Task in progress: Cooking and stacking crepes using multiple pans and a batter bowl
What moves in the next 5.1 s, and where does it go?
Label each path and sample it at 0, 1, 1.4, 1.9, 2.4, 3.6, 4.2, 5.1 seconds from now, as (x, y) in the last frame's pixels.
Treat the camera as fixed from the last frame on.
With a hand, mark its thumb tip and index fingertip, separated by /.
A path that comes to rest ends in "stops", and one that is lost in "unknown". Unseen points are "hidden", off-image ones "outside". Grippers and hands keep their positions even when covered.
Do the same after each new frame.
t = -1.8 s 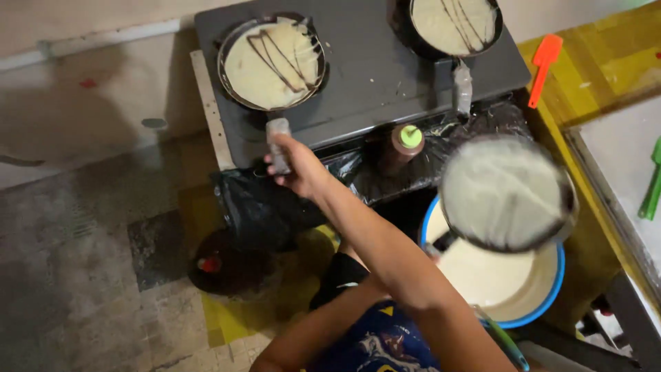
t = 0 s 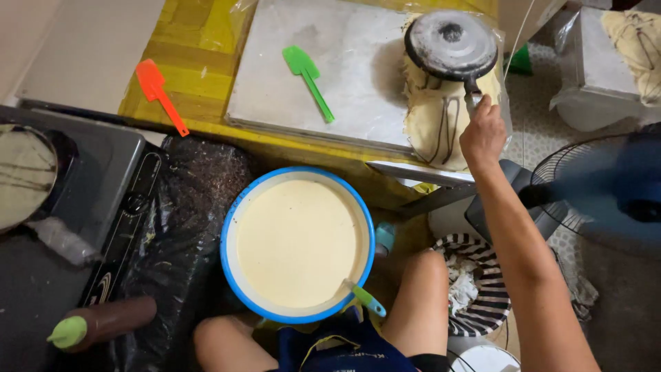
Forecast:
small black crepe pan with wrapped handle: (450, 45) outside (285, 273) (323, 268) (308, 271) (275, 256) (274, 237) (262, 228)
ladle with green handle: (364, 297) (364, 297) (364, 297) (364, 297) (364, 297) (364, 263) (357, 266) (262, 307)
chocolate squeeze bottle with green cap: (105, 320) (117, 300) (302, 319) (364, 319) (324, 291) (127, 312) stops
right hand: (477, 120)/(488, 94) (122, 324)/(124, 279) (304, 342)/(303, 288) (364, 340)/(368, 290) (313, 322)/(324, 264) (391, 258)/(390, 256) (425, 274)/(418, 252) (359, 298)/(334, 283)

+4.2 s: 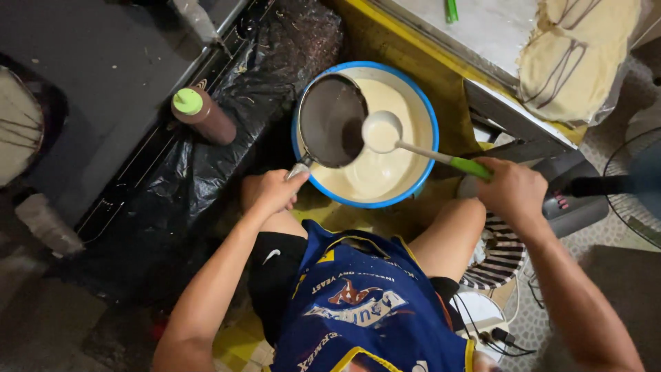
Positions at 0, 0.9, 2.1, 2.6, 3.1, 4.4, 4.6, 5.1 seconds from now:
small black crepe pan with wrapped handle: (333, 121) (324, 108) (390, 137) (376, 132) (355, 132) outside outside outside
small black crepe pan with wrapped handle: outside outside outside outside outside outside outside (593, 21)
ladle with green handle: (423, 152) (376, 113) (431, 126) (445, 121) (414, 181) (418, 199) stops
left hand: (308, 176)/(297, 187) (328, 187)/(337, 196) (356, 206)/(351, 215) (343, 202)/(338, 210) (307, 197)/(289, 190) (251, 49)/(262, 63) (204, 1)/(218, 15) (162, 6)/(198, 10)
right hand: (480, 182)/(479, 163) (440, 155)/(426, 131) (476, 183)/(475, 155) (484, 183)/(490, 156) (445, 206)/(439, 200) outside outside (556, 130)/(546, 130)

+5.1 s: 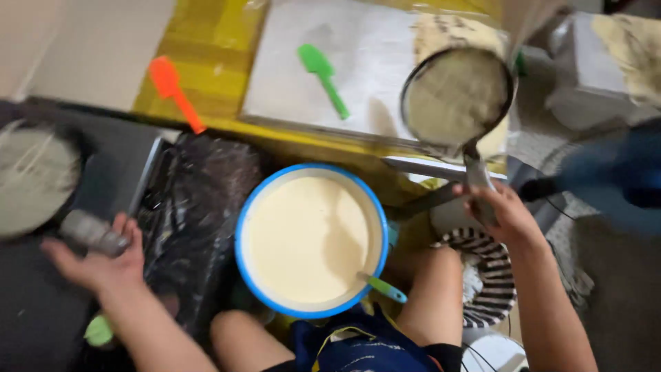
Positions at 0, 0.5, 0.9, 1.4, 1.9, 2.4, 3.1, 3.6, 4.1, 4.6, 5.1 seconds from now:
small black crepe pan with wrapped handle: (456, 97) (467, 62) (462, 41) (95, 265) outside (323, 287) (282, 281) (191, 281) (89, 320) (319, 186) (536, 286)
chocolate squeeze bottle with green cap: (107, 329) (107, 329) (107, 329) (129, 305) (149, 282) (344, 267) (333, 300) (259, 239) (207, 263) (164, 283) (164, 283)
green silicone spatula: (323, 77) (323, 77) (323, 77) (323, 77) (323, 77) (323, 77) (323, 77) (323, 77) (323, 77) (387, 91) (582, 291)
left hand: (53, 243)/(96, 220) (241, 304)/(274, 302) (289, 294)/(297, 295) (263, 328)/(255, 344) outside (326, 357)/outside (300, 359)/outside outside outside (320, 279)/(322, 294) (471, 319)/(456, 336)
right hand: (474, 189)/(467, 188) (491, 137)/(501, 108) (499, 113)/(503, 85) (251, 306)/(242, 337) (144, 314)/(142, 289) (355, 297)/(351, 251) (334, 313)/(330, 267) (255, 265)/(263, 214) (236, 211)/(226, 191) (414, 138)/(406, 120) (560, 327)/(561, 317)

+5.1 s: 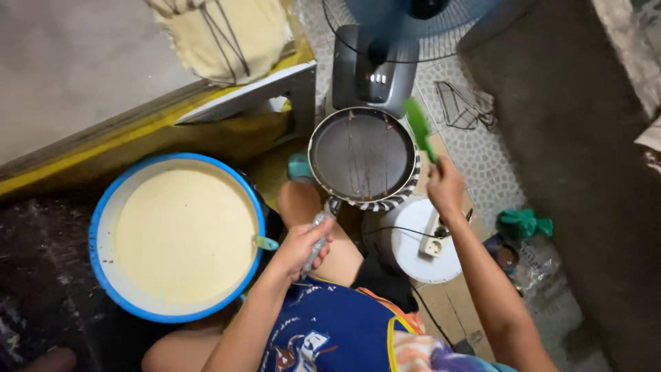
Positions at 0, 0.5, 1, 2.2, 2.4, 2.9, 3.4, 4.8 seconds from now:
small black crepe pan with wrapped handle: (364, 155) (391, 157) (369, 181) (152, 291) (154, 289) (139, 266) (118, 273) (171, 254)
ladle with green handle: (264, 243) (264, 243) (264, 243) (246, 229) (221, 221) (209, 232) (126, 260) (210, 216)
green silicone spatula: (419, 128) (381, 162) hidden (26, 174) stops
left hand: (330, 219)/(331, 239) (371, 219)/(362, 232) (337, 242)/(337, 260) (207, 349)/(219, 364) (200, 349)/(206, 364) (178, 323)/(189, 335) (166, 321)/(190, 322) (213, 331)/(225, 339)
right hand: (431, 167)/(429, 157) (399, 203)/(393, 183) (440, 186)/(440, 179) (272, 209)/(265, 205) (266, 192)/(262, 191) (277, 198)/(259, 184) (225, 219)/(188, 219) (294, 214)/(269, 200)

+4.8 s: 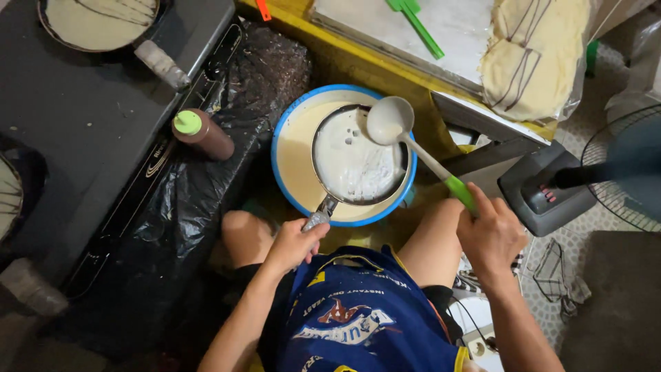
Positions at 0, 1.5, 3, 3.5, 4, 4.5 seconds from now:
small black crepe pan with wrapped handle: (9, 198) (9, 198) (9, 198) (9, 198) (9, 198) outside
small black crepe pan with wrapped handle: (100, 21) (100, 21) (100, 21) (95, 3) (108, 8) (108, 8)
small black crepe pan with wrapped handle: (359, 154) (358, 142) (289, 175) (216, 62) (271, 126) (215, 122)
ladle with green handle: (426, 157) (423, 124) (384, 207) stops
left hand: (328, 225)/(322, 238) (315, 219)/(314, 233) (324, 216)/(327, 241) (283, 143)/(287, 167) (309, 189)/(315, 213) (273, 214)/(277, 213)
right hand: (468, 210)/(469, 185) (474, 185)/(464, 167) (259, 90)/(269, 94) (156, 54)/(162, 64) (134, 159)/(138, 128) outside

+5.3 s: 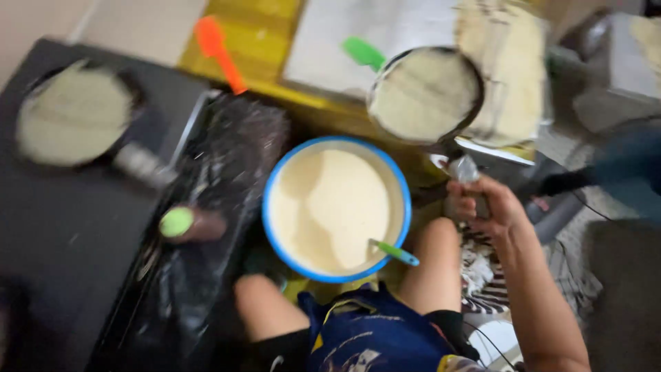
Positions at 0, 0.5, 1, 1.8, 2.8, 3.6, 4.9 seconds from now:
small black crepe pan with wrapped handle: (426, 95) (489, 47) (497, 29) (113, 271) (342, 223) (126, 310) (319, 208)
chocolate squeeze bottle with green cap: (192, 224) (192, 224) (192, 224) hidden (375, 269) (197, 212) (197, 220)
right hand: (467, 184)/(454, 181) (501, 123)/(519, 93) (536, 74)/(540, 47) (255, 261)/(263, 276) (384, 260)/(374, 216) (200, 235)/(206, 192) (451, 239)/(448, 217)

